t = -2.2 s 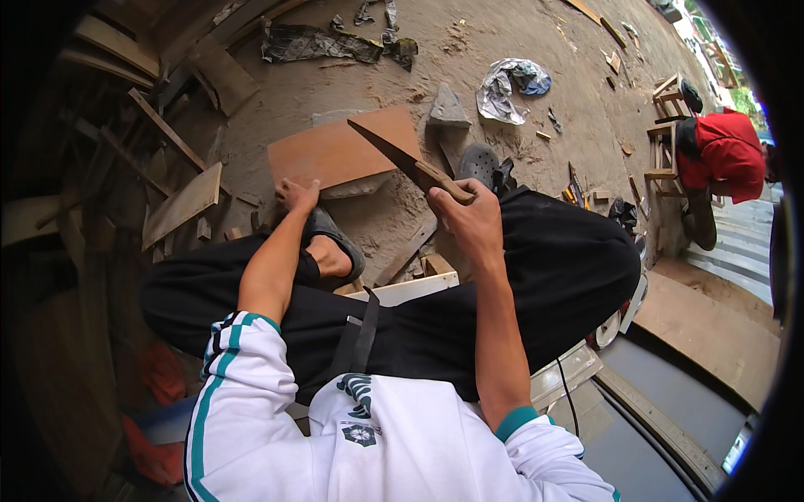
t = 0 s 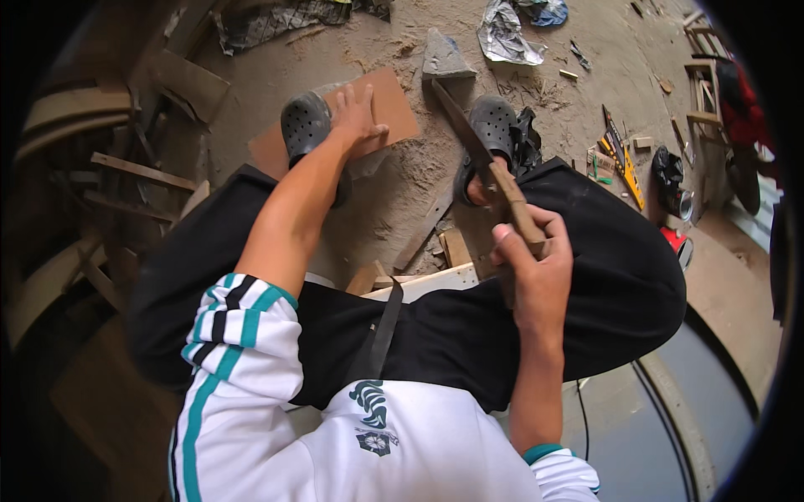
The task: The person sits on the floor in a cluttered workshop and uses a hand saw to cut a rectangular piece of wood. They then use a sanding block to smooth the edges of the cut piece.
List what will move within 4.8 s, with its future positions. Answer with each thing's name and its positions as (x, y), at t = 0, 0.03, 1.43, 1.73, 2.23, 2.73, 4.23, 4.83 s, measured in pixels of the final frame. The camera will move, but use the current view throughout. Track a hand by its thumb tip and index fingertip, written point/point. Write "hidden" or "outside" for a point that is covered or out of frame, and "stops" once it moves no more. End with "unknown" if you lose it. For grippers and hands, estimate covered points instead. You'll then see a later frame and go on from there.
hand saw with wooden handle: (486, 163) (478, 161) (442, 142) (443, 142) (440, 140) (413, 133) (414, 140) (406, 129)
left hand: (384, 129)/(370, 87) (385, 130)/(371, 87) (392, 150)/(383, 85) (389, 155)/(386, 95) (398, 116)/(381, 85) (383, 78)/(371, 75) (383, 80)/(378, 83) (385, 77)/(378, 85)
right hand: (505, 223)/(521, 212) (495, 223)/(512, 210) (460, 192)/(475, 183) (462, 193)/(477, 182) (459, 188)/(472, 194) (420, 177)/(433, 188) (421, 186)/(433, 197) (416, 176)/(428, 188)

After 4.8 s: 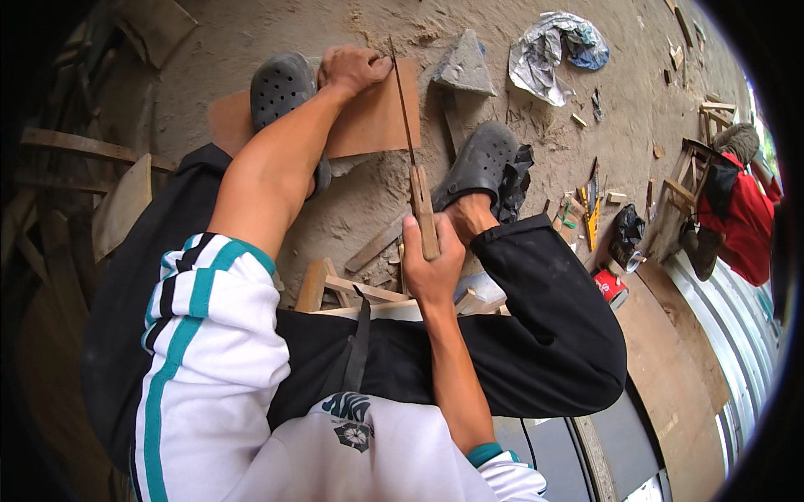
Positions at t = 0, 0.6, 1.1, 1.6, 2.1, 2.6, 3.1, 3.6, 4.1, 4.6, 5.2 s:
hand saw with wooden handle: (412, 158) (414, 150) (414, 171) (415, 140) (414, 160) (415, 138) (418, 173) (411, 126) (413, 184) (412, 122) (409, 156)
right hand: (412, 223)/(420, 236) (411, 216)/(418, 227) (412, 227)/(417, 236) (409, 203)/(416, 215) (409, 216)/(415, 227) (410, 201)/(416, 215) (412, 226)/(418, 234) (406, 196)/(409, 195) (408, 234)/(412, 235) (409, 191)/(411, 198) (408, 211)/(411, 217)

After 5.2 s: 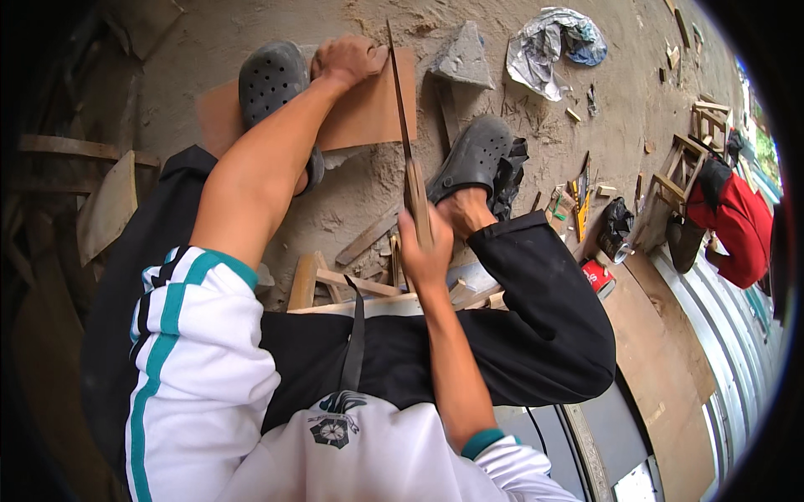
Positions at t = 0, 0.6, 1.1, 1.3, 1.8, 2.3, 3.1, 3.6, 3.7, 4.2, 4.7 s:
hand saw with wooden handle: (407, 151) (411, 184) (406, 112) (414, 181) (408, 110) (410, 189) (409, 121) (410, 173) (406, 168) (410, 128) (408, 186)
right hand: (405, 207)/(409, 213) (404, 232)/(406, 232) (401, 191)/(405, 195) (407, 233)/(411, 239) (404, 182)/(407, 188) (404, 239)/(406, 234) (403, 185)/(407, 195) (407, 224)/(408, 226) (403, 218)/(405, 222) (404, 203)/(406, 208) (404, 234)/(406, 234)

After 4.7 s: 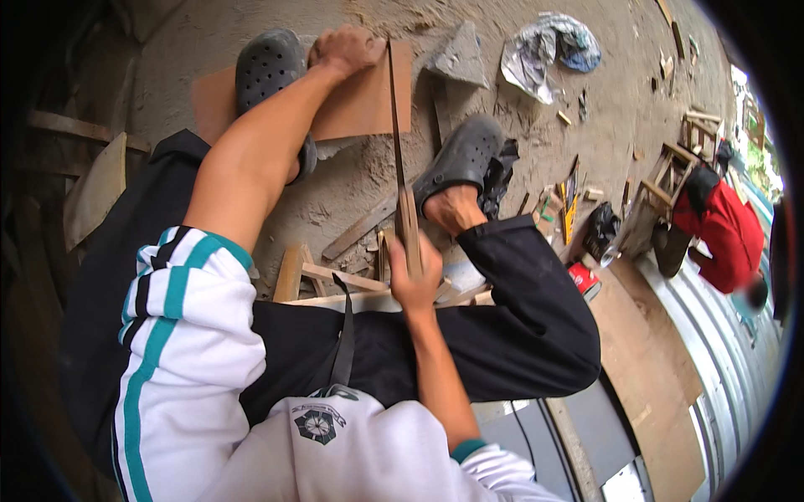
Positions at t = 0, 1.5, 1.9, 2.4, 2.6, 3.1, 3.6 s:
hand saw with wooden handle: (401, 178) (411, 110) (403, 123) (410, 181) (404, 101) (410, 100) (407, 111)
left hand: (380, 43)/(366, 44) (386, 42)/(373, 44) (381, 40)/(366, 45) (381, 43)/(367, 47) (381, 40)/(368, 43) (373, 94)/(381, 42) (361, 138)/(383, 58)
right hand: (395, 226)/(397, 226) (403, 184)/(405, 186) (394, 195)/(399, 202) (400, 228)/(402, 228) (390, 158)/(400, 161) (398, 152)/(409, 155) (376, 183)/(395, 160)

